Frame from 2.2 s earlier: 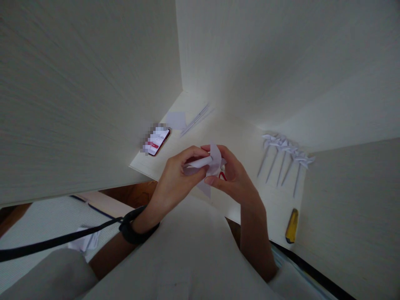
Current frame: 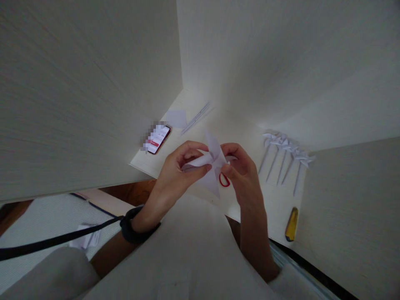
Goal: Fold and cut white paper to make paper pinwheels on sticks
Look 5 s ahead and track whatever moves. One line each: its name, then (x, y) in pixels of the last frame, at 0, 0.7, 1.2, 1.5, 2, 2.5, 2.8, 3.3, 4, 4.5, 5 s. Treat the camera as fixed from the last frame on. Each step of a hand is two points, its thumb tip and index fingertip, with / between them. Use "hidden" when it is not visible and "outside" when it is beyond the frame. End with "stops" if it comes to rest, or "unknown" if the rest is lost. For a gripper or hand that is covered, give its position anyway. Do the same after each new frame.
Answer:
white paper pinwheel head: (213, 160) (211, 160) (210, 159) (209, 159) (209, 159) (209, 159) stops
left hand: (212, 165)/(209, 152) (210, 162)/(208, 151) (210, 162)/(207, 151) (210, 161)/(207, 149) (208, 161)/(206, 149) (209, 163)/(206, 151) (202, 155)/(198, 144) (204, 154)/(198, 144) (206, 158)/(201, 148) (209, 160)/(201, 151) (209, 159)/(199, 152)
right hand: (219, 163)/(221, 157) (217, 162)/(221, 164) (214, 162)/(218, 164) (214, 162)/(217, 164) (216, 161)/(224, 153) (214, 159)/(217, 154) (223, 167)/(233, 150) (230, 165)/(237, 151) (217, 171)/(219, 173) (211, 161)/(213, 164) (212, 159)/(213, 160)

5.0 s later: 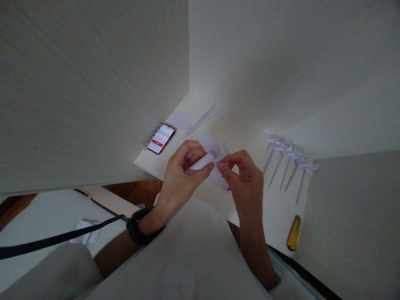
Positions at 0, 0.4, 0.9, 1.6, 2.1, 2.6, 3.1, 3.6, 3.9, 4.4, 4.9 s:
left hand: (217, 163)/(207, 155) (217, 164)/(207, 156) (216, 164)/(206, 155) (222, 167)/(207, 149) (214, 163)/(204, 145) (217, 164)/(203, 148) (220, 163)/(202, 148) (217, 162)/(204, 148) (216, 163)/(203, 151) (215, 162)/(205, 147) (211, 157)/(205, 147)
right hand: (218, 163)/(220, 164) (219, 162)/(221, 163) (219, 162)/(223, 164) (222, 161)/(224, 163) (221, 161)/(223, 164) (220, 162)/(222, 163) (218, 163)/(222, 164) (217, 163)/(222, 164) (221, 163)/(222, 163) (221, 164)/(224, 160) (205, 177)/(200, 173)

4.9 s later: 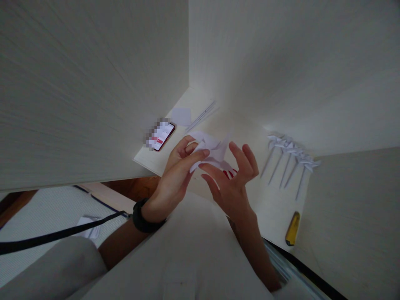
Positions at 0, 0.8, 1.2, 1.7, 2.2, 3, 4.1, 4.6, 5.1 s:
left hand: (212, 152)/(207, 142) (214, 151)/(203, 141) (215, 154)/(199, 150) (218, 153)/(203, 141) (222, 157)/(209, 139) (219, 157)/(208, 143) (219, 159)/(210, 143) (219, 159)/(208, 141) (218, 159)/(208, 141)
right hand: (206, 173)/(201, 169) (215, 170)/(217, 169) (217, 164)/(218, 166) (218, 160)/(221, 165) (218, 160)/(224, 167) (224, 160)/(225, 162) (227, 159)/(230, 165) (227, 159)/(231, 160) (227, 161)/(228, 160)

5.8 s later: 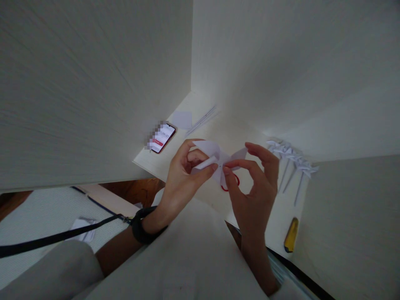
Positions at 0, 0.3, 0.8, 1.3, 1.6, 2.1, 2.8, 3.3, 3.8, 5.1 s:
white paper pinwheel head: (219, 161) (219, 160) (218, 160) (219, 160) (218, 161) (219, 162) (200, 147) (201, 146) (210, 152) (215, 153)
left hand: (220, 163)/(209, 151) (219, 163)/(208, 150) (219, 163)/(207, 152) (220, 163)/(208, 153) (220, 165)/(213, 147) (222, 166)/(212, 146) (199, 148)/(190, 136) (200, 149)/(190, 136) (208, 153)/(200, 147) (214, 156)/(208, 154)
right hand: (229, 168)/(229, 169) (227, 172)/(227, 170) (225, 168)/(225, 168) (226, 167)/(226, 170) (225, 169)/(226, 172) (225, 169)/(226, 171) (211, 167)/(213, 165) (211, 170)/(214, 166) unknown

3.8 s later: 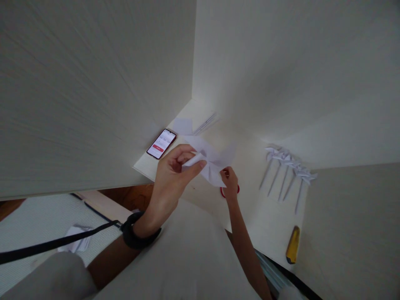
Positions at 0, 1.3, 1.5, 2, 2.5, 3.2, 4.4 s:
white paper pinwheel head: (209, 160) (214, 161) (214, 161) (213, 161) (213, 163) (219, 164) (217, 166)
left hand: (207, 160)/(200, 155) (213, 164)/(207, 162) (213, 163)/(207, 162) (211, 162)/(207, 162) (205, 165)/(207, 162) (211, 171)/(218, 169) (206, 173)/(217, 171)

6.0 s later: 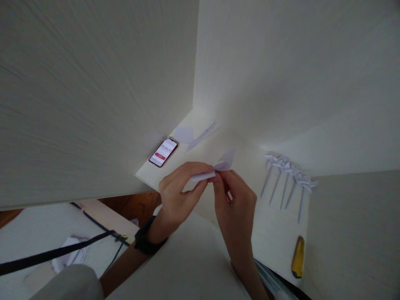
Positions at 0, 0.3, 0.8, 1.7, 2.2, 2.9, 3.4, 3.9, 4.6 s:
white paper pinwheel head: hidden hidden (217, 163) (220, 157) (218, 164) (205, 174) (200, 174) (200, 174) hidden
rolled white paper stick: (202, 138) (202, 138) (202, 138) (202, 138) (202, 138) (202, 138) (202, 138) (202, 143) (201, 155)
left hand: (210, 173)/(214, 172) (209, 172)/(214, 171) (215, 176)/(221, 171) (212, 172)/(214, 160) (209, 170)/(205, 158) (190, 165)/(187, 160) (188, 163)/(187, 160) (188, 165)/(187, 163) (204, 166)/(205, 162)
right hand: (215, 174)/(211, 183) (215, 174)/(213, 186) (220, 176)/(214, 185) (220, 171)/(216, 183) (225, 170)/(223, 170) (205, 172)/(208, 169) (194, 151)/(197, 147) unknown

